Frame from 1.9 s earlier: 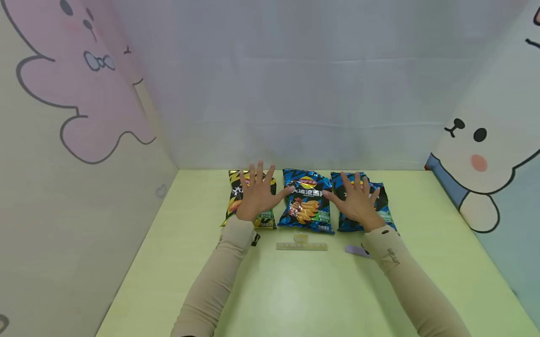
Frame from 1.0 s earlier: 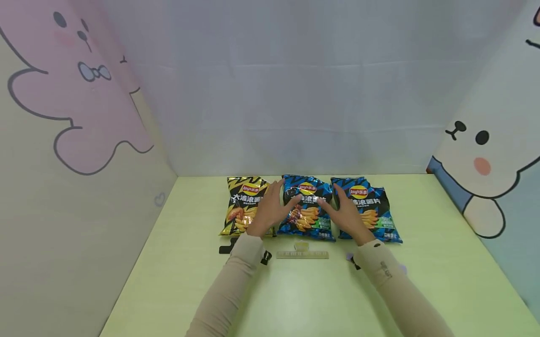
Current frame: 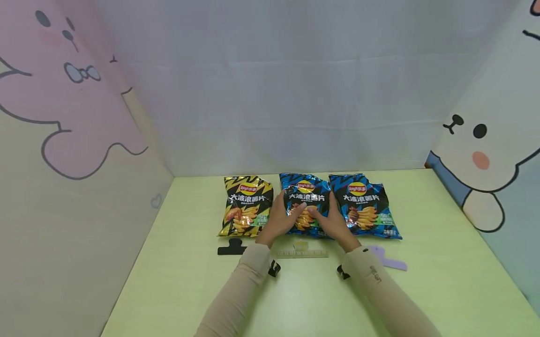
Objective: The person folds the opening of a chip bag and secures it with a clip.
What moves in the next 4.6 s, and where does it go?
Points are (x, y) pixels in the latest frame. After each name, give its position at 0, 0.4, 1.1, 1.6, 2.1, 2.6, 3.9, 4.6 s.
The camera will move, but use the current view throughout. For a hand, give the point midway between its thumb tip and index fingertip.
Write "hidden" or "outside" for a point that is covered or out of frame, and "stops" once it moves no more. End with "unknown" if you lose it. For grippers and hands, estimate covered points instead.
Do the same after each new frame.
blue Lay's chip bag: (305, 205) (305, 205) (303, 203) (303, 202) (304, 199) (302, 197) (297, 200) (294, 204)

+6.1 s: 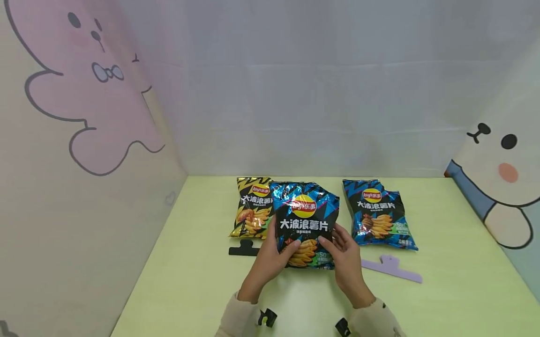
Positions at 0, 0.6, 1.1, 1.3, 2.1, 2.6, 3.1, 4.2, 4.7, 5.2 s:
blue Lay's chip bag: (305, 226) (301, 234) (298, 236) (298, 238) (296, 246) (296, 247) (298, 249) stops
right hand: (324, 229) (322, 236) (318, 239) (319, 241) (316, 247) (314, 249) (330, 242) unknown

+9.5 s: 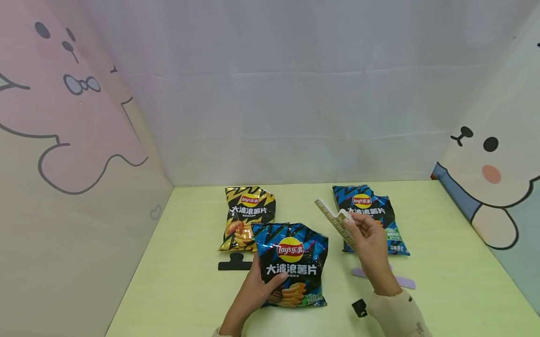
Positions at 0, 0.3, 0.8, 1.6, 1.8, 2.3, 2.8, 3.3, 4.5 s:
translucent bag clip: (337, 223) (326, 234) (325, 247) (325, 269) stops
left hand: (275, 255) (274, 254) (274, 253) (273, 252) (273, 252) (268, 246) (277, 209) (294, 222) (289, 229)
right hand: (343, 218) (330, 233) (325, 260) (323, 242) (323, 233) (304, 242) (305, 243) (305, 242) (313, 244)

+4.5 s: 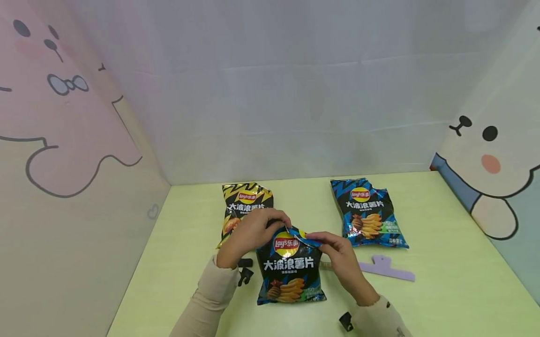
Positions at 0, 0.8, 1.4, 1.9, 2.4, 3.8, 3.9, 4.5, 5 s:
translucent bag clip: (323, 265) (323, 265) (323, 265) (323, 265) hidden hidden hidden hidden (322, 244)
right hand: (312, 240) (309, 241) (314, 239) (316, 245) (316, 253) (315, 248) (315, 248) (314, 247) (320, 243)

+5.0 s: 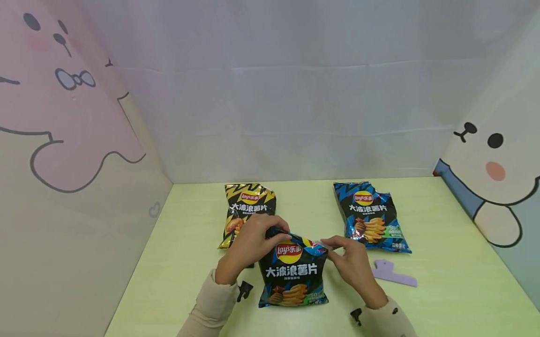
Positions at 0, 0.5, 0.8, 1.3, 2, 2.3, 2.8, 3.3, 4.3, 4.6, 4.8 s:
translucent bag clip: (326, 246) (321, 240) (324, 239) (330, 235) (320, 243) (320, 243) (317, 247) (313, 246) (309, 242) stops
left hand: (289, 236) (289, 236) (289, 236) (289, 236) (287, 235) (286, 234) (286, 232) (284, 225) (277, 221) (271, 229) (272, 230)
right hand: (322, 245) (325, 241) (328, 240) (336, 234) (325, 238) (325, 239) (323, 240) (318, 239) (312, 235) stops

